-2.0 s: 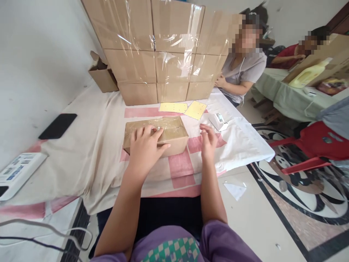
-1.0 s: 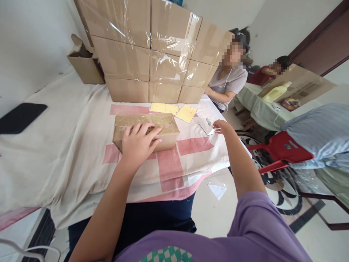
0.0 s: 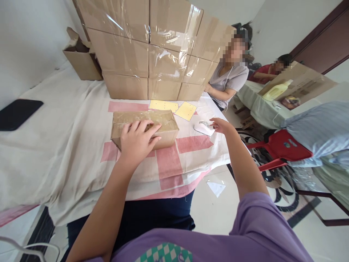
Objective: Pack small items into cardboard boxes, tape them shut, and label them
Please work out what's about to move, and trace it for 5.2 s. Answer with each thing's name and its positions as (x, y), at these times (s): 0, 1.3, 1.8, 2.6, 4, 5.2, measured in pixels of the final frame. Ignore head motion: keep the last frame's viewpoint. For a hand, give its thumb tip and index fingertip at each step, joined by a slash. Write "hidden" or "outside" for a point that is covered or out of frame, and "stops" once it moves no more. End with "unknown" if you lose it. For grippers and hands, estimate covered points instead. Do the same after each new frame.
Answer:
left hand: (158, 135)/(161, 126) (201, 143)/(201, 143) (200, 143)/(201, 143) (200, 143)/(201, 142) (200, 143)/(201, 142) (195, 136)/(194, 136)

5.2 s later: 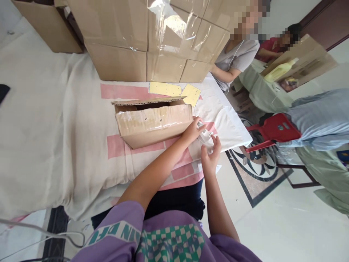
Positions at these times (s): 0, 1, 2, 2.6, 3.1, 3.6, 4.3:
left hand: (205, 126)/(204, 125) (201, 123)/(202, 124) (202, 124)/(202, 126) (203, 123)/(203, 124) (203, 126)/(202, 126) (201, 123)/(203, 124) (195, 122)/(199, 125)

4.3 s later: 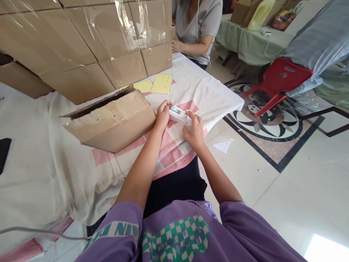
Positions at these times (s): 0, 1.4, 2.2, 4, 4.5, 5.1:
left hand: (169, 106)/(173, 107) (171, 106)/(173, 106) (178, 111)/(177, 108) (176, 105)/(172, 109) (174, 105)/(171, 108) (173, 101)/(172, 105)
right hand: (187, 127)/(186, 112) (194, 116)/(196, 119) (195, 112)/(194, 116) (172, 109)/(179, 102) (175, 110)/(179, 102) (175, 110)/(183, 100)

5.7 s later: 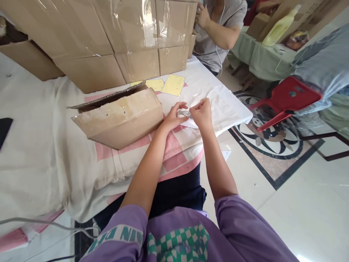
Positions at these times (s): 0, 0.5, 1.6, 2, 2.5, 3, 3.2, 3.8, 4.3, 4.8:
white tape dispenser: (187, 119) (190, 121) (191, 121) (191, 119) (191, 120) (192, 120) (192, 120) (191, 120) (189, 109) (191, 108)
strip of clear tape: hidden (196, 116) (203, 118) (208, 120) (203, 118) (204, 118) (204, 119) (204, 116) (202, 110) (218, 122)
left hand: (188, 118)/(187, 106) (188, 118)/(189, 114) (188, 118)/(189, 113) (187, 118)/(188, 113) (188, 117)/(188, 113) (188, 117)/(188, 113) (188, 117)/(188, 113) (188, 117)/(188, 114) (189, 117)/(186, 105) (185, 126)/(189, 124)
right hand: (193, 110)/(200, 104) (200, 113)/(211, 111) (210, 119)/(221, 122) (216, 122)/(226, 124) (201, 121)/(204, 121) (202, 124)/(204, 123) (201, 124)/(203, 122) (197, 123)/(209, 118) (196, 111)/(207, 109) (231, 116)/(225, 123)

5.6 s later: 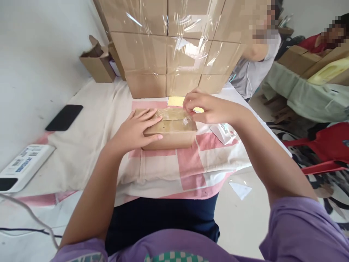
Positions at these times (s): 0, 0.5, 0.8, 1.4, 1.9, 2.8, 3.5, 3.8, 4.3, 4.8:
brown cardboard box with old tape on its flaps: (165, 129) (165, 131) (165, 131) (165, 132) (166, 130) (169, 129) (167, 129) (164, 136) (261, 101) (239, 88)
strip of clear tape: (187, 119) (172, 125) (172, 125) (170, 125) (174, 123) (173, 121) (172, 122) (173, 132) (275, 95) hidden
left hand: (162, 136)/(164, 119) (159, 133)/(162, 120) (159, 133)/(162, 121) (160, 134)/(162, 122) (160, 134)/(161, 122) (161, 133)/(162, 123) (160, 134)/(162, 124) (143, 122)/(149, 119) (143, 114)/(144, 116) (142, 115)/(141, 115)
right hand: (186, 120)/(197, 119) (173, 127)/(179, 119) (174, 128)/(178, 114) (174, 129)/(175, 121) (170, 107)/(177, 105) (176, 123)/(180, 107) (177, 128)/(188, 104) (179, 157)/(189, 124) (257, 116)/(281, 109) (225, 93)/(247, 81)

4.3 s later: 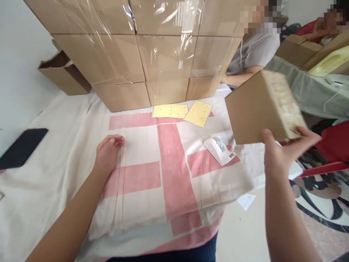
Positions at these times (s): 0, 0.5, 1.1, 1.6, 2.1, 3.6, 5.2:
brown cardboard box with old tape on its flaps: (263, 108) (234, 90) stops
brown cardboard box with tabbed flaps: (65, 76) (65, 76) (65, 76) (65, 68) (45, 67) hidden (122, 149)
purple tissue pack: (88, 77) (88, 77) (88, 77) (90, 68) (75, 61) (161, 163) (133, 141)
left hand: (116, 139)/(120, 139) (116, 139)/(115, 139) (34, 93)/outside (85, 85)/(48, 78) (73, 82)/(38, 80) unknown
right hand: (260, 133)/(291, 123) (219, 98)/(244, 83) (59, 92)/(73, 88) (90, 74)/(100, 70) (75, 68)/(77, 64) (169, 171)/(172, 156) (128, 174)/(100, 106)

